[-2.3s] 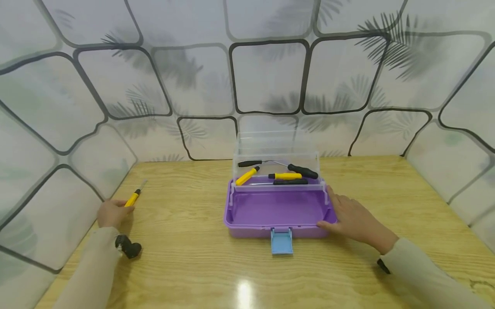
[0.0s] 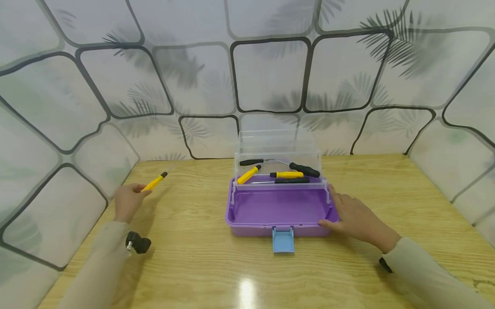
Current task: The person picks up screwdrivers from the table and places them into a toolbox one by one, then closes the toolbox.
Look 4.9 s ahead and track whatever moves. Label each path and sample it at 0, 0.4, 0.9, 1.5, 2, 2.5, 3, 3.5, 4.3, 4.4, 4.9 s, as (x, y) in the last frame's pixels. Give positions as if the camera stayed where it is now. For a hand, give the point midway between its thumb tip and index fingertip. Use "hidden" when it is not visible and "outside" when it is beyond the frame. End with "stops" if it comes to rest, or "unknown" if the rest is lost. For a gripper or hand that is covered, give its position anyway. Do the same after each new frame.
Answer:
yellow-handled screwdriver: (159, 179) (174, 173) (190, 171) (210, 170) (227, 168) (235, 166) (246, 163) (254, 164) (262, 164) (262, 165) (265, 168)
left hand: (149, 189) (164, 181) (178, 179) (199, 177) (215, 175) (224, 173) (234, 168) (241, 168) (250, 168) (251, 169) (254, 170)

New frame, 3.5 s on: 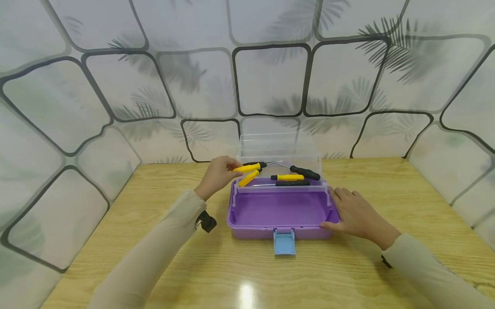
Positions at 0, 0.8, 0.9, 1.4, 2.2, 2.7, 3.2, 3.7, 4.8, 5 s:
yellow-handled screwdriver: (255, 167) (262, 167) (263, 167) (266, 170) (268, 172) stops
left hand: (243, 171) (251, 171) (252, 171) (255, 173) (257, 174) (258, 174) (258, 174) (258, 176) stops

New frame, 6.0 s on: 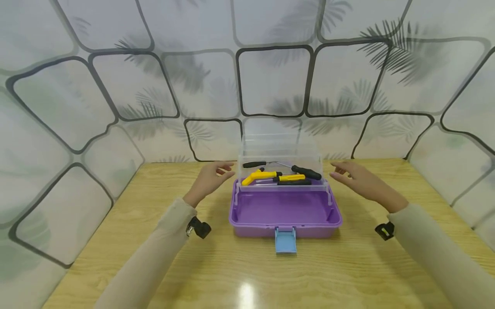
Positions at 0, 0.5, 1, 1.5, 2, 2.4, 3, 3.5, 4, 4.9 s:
left hand: (235, 168) (223, 167) (230, 169) (235, 167) (237, 169) (236, 169) (237, 168) (237, 161) (235, 151) (231, 145)
right hand: (330, 169) (327, 163) (324, 164) (317, 164) (316, 166) (316, 166) (317, 164) (320, 159) (321, 151) (329, 148)

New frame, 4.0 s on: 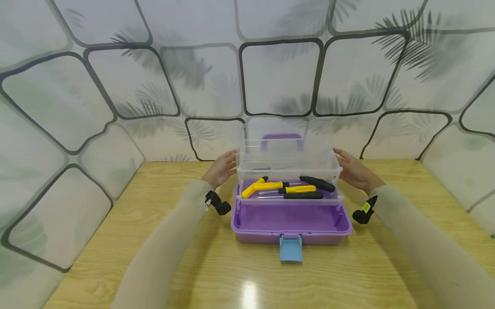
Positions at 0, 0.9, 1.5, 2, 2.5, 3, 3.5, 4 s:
left hand: (238, 151) (234, 145) (234, 153) (235, 168) (235, 182) (235, 189) (234, 196) (235, 196)
right hand: (329, 151) (339, 149) (348, 158) (350, 168) (348, 184) (348, 192) (347, 198) (344, 197)

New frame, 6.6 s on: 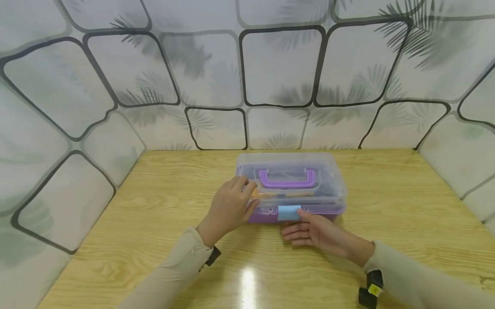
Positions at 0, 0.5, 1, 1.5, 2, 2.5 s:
right hand: (291, 218) (289, 212) (290, 213) (292, 239) (290, 209) (288, 209)

